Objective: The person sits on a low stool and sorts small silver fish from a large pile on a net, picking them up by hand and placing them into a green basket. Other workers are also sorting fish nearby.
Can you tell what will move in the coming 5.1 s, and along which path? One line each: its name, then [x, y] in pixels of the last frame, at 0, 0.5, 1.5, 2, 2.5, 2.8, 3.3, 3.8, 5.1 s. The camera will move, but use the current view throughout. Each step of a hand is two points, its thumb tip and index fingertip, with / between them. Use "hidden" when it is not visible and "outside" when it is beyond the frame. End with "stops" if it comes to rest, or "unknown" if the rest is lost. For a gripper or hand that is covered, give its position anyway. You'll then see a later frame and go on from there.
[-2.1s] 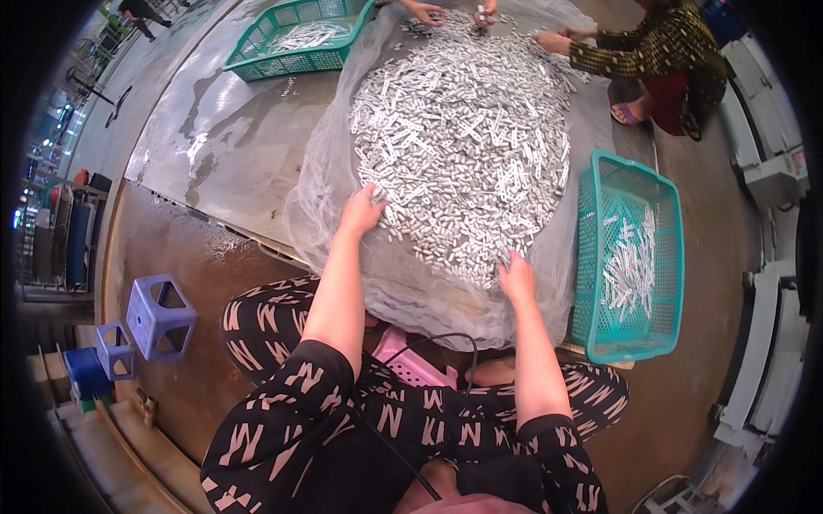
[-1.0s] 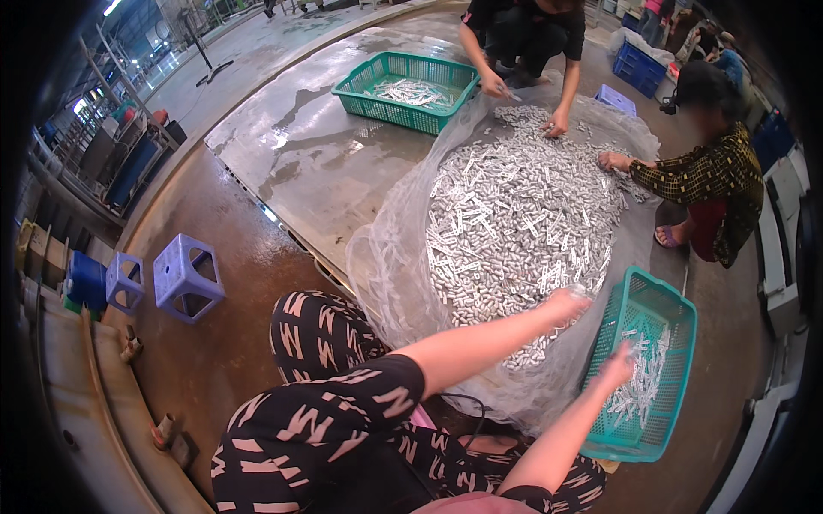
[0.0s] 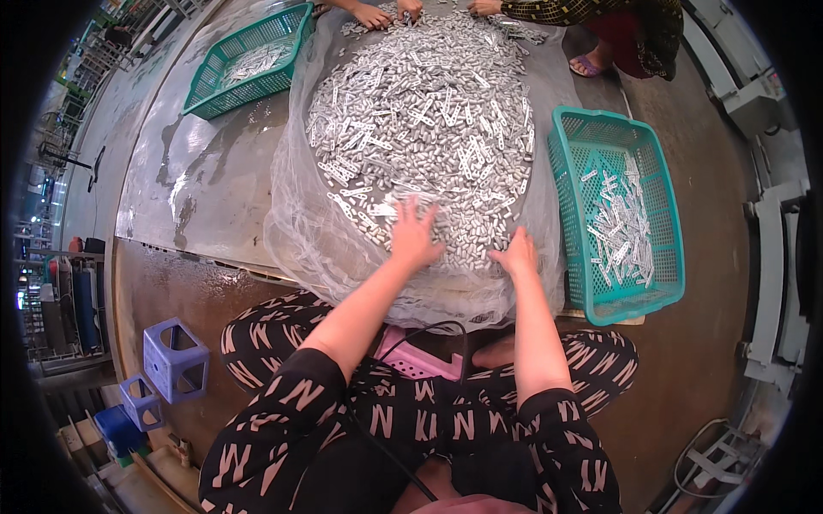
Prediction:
handful of flat silver strips: hidden hidden [479, 223] [448, 236] [466, 226] [452, 253] [468, 228] [496, 245] [478, 261]
left hand: [441, 244]/[435, 205] [414, 224]/[409, 214] [410, 215]/[402, 206] [427, 225]/[418, 213] [411, 223]/[403, 209] [416, 237]/[406, 222] [417, 234]/[410, 226] [395, 209]/[393, 192] [401, 202]/[407, 200]
right hand: [493, 254]/[516, 233] [476, 235]/[474, 219] [464, 227]/[472, 220] [443, 249]/[457, 235] [459, 232]/[465, 222] [454, 255]/[464, 249] [463, 242]/[471, 236] [488, 254]/[487, 242] [474, 270]/[486, 257]

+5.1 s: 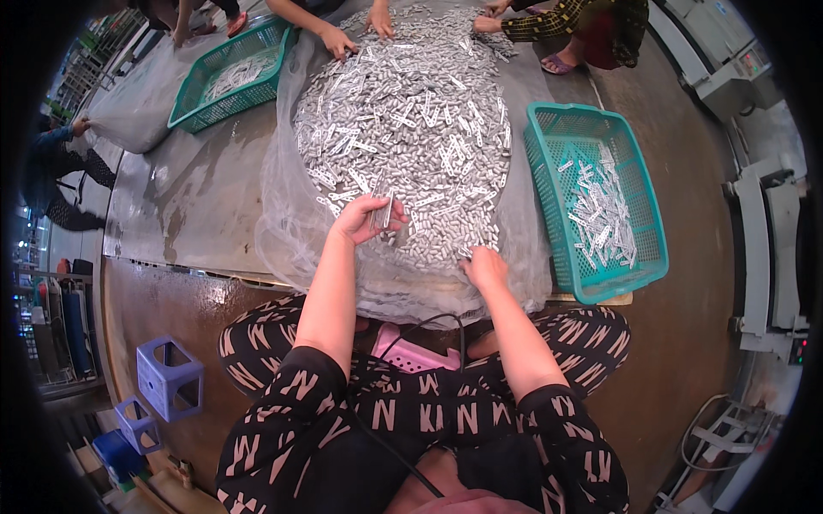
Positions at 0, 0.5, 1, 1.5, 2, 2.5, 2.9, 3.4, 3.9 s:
handful of flat silver strips: [382, 215] [449, 208] [426, 200] [525, 194] [644, 196] hidden hidden hidden hidden
handful of flat silver strips: [465, 254] [493, 239] [495, 228] [601, 209] hidden hidden hidden hidden hidden
left hand: [389, 200]/[395, 198] [449, 223]/[440, 208] [429, 216]/[419, 201] [435, 228]/[422, 222] [629, 195]/[596, 161] [417, 250]/[417, 237] [366, 204]/[365, 199] [376, 224]/[374, 214] [339, 168]/[337, 169]
right hand: [462, 263]/[473, 250] [489, 251]/[490, 246] [489, 230]/[491, 232] [604, 203]/[624, 204] [584, 221]/[583, 219] [461, 251]/[459, 241] [456, 235]/[458, 231] stops

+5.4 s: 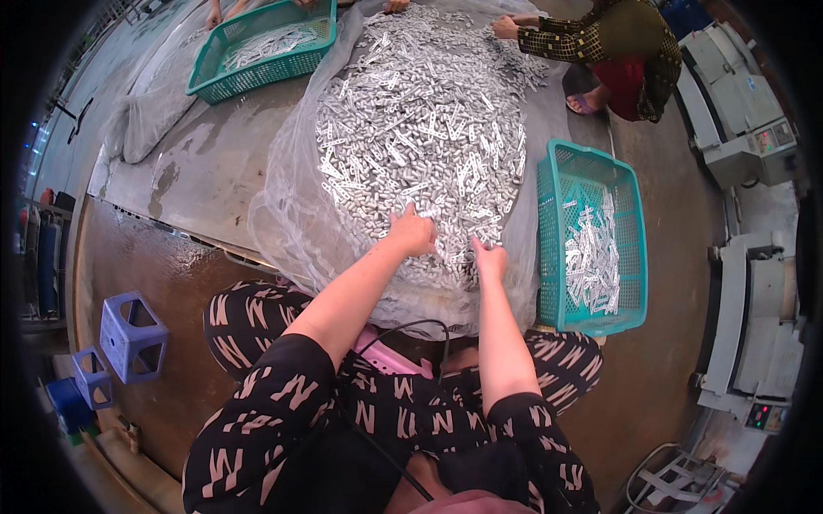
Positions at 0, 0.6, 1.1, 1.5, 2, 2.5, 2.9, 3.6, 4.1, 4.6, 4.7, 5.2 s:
handful of flat silver strips: hidden hidden hidden [397, 195] [396, 202] [395, 210] [393, 215] [399, 218] [404, 210] [410, 202] [403, 194] [409, 212]
handful of flat silver strips: [487, 242] [460, 254] [470, 251] [478, 249] [421, 245] [455, 236] [446, 228] [476, 243] [483, 245] [490, 248] [482, 245] [476, 238]
left hand: [433, 247]/[430, 239] [439, 245]/[435, 231] [421, 264]/[430, 249] [407, 210]/[403, 208] [389, 227]/[374, 215] [389, 255]/[393, 232] [393, 226]/[386, 213] [398, 232]/[396, 226] [394, 244]/[394, 228] [410, 213]/[401, 202] [409, 209]/[401, 202] [404, 232]/[401, 216]
right hand: [476, 242]/[485, 250] [451, 261]/[467, 247] [458, 268]/[458, 261] [472, 253]/[471, 243] [419, 253]/[429, 242] [449, 244]/[456, 230] [452, 240]/[458, 231] [462, 248]/[468, 240] [441, 277]/[456, 263] [479, 254]/[489, 243] [472, 250]/[488, 241] [466, 246]/[479, 234]

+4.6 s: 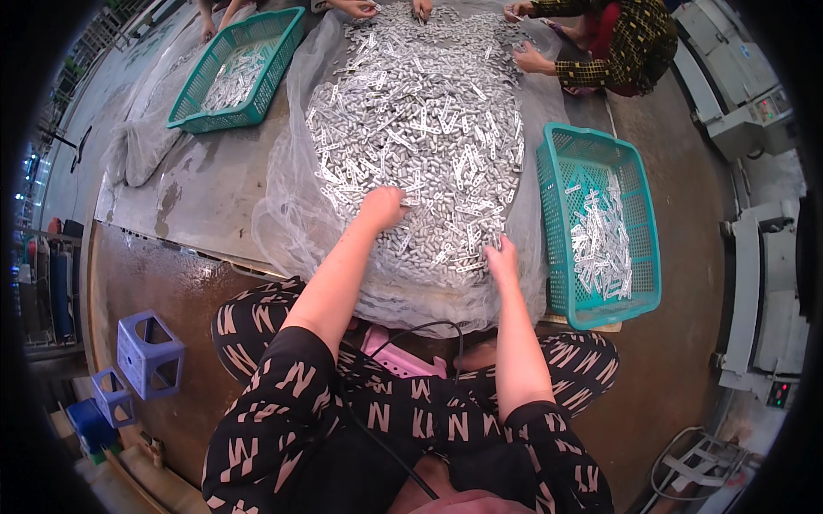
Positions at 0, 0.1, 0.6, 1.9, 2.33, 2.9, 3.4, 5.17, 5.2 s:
handful of flat silver strips: [408, 200] [400, 194] [407, 211] [389, 206] [505, 212] hidden hidden hidden hidden
handful of flat silver strips: [494, 240] [486, 237] [479, 232] [604, 208] hidden hidden hidden hidden hidden
handful of flat silver strips: hidden hidden hidden hidden hidden hidden [470, 239] [485, 230] [488, 231]
left hand: [408, 211]/[399, 202] [407, 208]/[399, 201] [404, 231]/[401, 215] [396, 218]/[391, 217] [504, 225]/[503, 217] [450, 233]/[441, 228] [444, 237]/[432, 231] [393, 194]/[389, 185] [395, 197]/[389, 187]
right hand: [482, 247]/[493, 235] [475, 244]/[491, 233] [469, 240]/[482, 227] [590, 209]/[615, 211] [646, 235]/[654, 239] [478, 241]/[480, 234] [467, 247]/[476, 243] [472, 240]/[482, 240] [475, 242]/[486, 239]

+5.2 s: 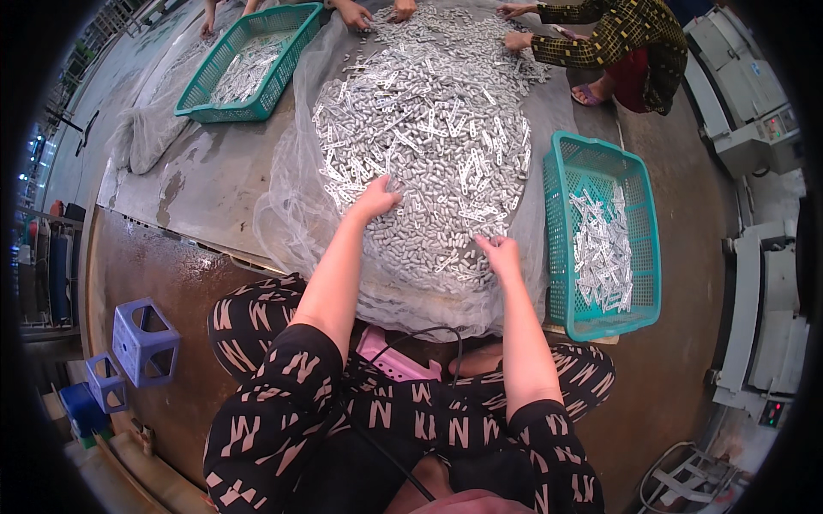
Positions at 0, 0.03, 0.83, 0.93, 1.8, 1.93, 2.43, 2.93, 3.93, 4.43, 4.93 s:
handful of flat silver strips: [392, 186] [393, 188] hidden hidden [606, 240] hidden hidden hidden hidden hidden hidden
handful of flat silver strips: [489, 236] [491, 238] [473, 259] [469, 261] hidden hidden hidden hidden hidden hidden hidden
handful of flat silver strips: hidden hidden hidden hidden hidden hidden hidden hidden [423, 235] [418, 243] [413, 252]
handful of flat silver strips: hidden hidden hidden hidden hidden hidden hidden hidden [478, 241] [473, 249] [510, 246]
left hand: [399, 195]/[395, 186] [400, 198]/[395, 188] [439, 246]/[439, 237] [441, 246]/[439, 238] [606, 258]/[597, 221] [571, 226]/[574, 191] [437, 251]/[452, 236] [413, 232]/[404, 220] [420, 238]/[416, 223] [409, 229]/[407, 222] [406, 254]/[401, 237]
right hand: [475, 246]/[485, 246] [478, 248]/[489, 246] [473, 274]/[475, 260] [472, 279]/[474, 264] [652, 255]/[665, 265] [620, 243]/[627, 240] [497, 240]/[507, 230] [469, 254]/[477, 236] [473, 244]/[478, 237] [462, 255]/[473, 249] [506, 242]/[504, 238]

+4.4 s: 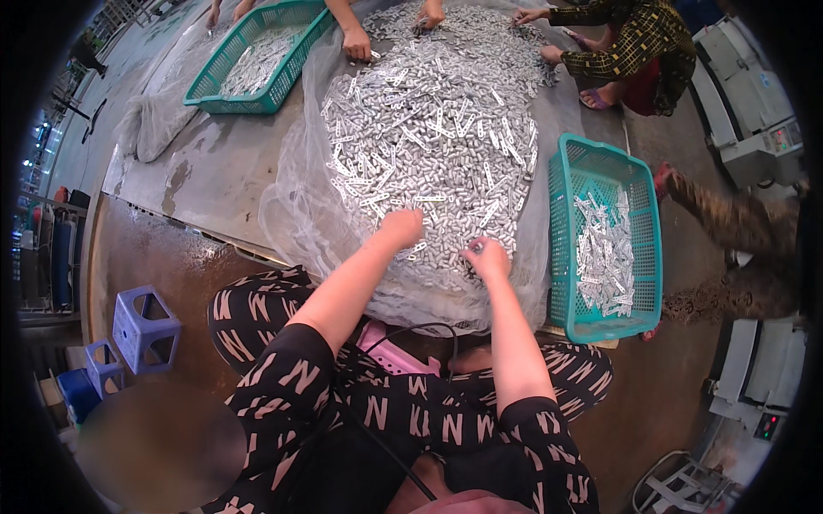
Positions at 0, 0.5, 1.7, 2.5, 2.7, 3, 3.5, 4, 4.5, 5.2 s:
handful of flat silver strips: [422, 239] [416, 248] [364, 199] [368, 191] [377, 187] [417, 179] hidden hidden hidden hidden
handful of flat silver strips: [476, 247] [513, 245] hidden hidden [436, 227] [611, 223] hidden hidden hidden hidden
left hand: [413, 225]/[411, 218] [409, 250]/[404, 233] [364, 217]/[358, 195] [372, 206]/[362, 188] [379, 200]/[369, 187] [425, 188]/[416, 174] [569, 195]/[574, 178] [481, 256]/[490, 238] [429, 206]/[424, 198] [417, 242]/[403, 221]
right hand: [464, 252]/[476, 247] [509, 241]/[508, 237] [383, 232]/[389, 215] [407, 239]/[408, 235] [444, 233]/[445, 227] [598, 225]/[620, 226] [612, 233]/[618, 230] [521, 233]/[527, 226] [480, 234]/[488, 229] [471, 223]/[474, 217]

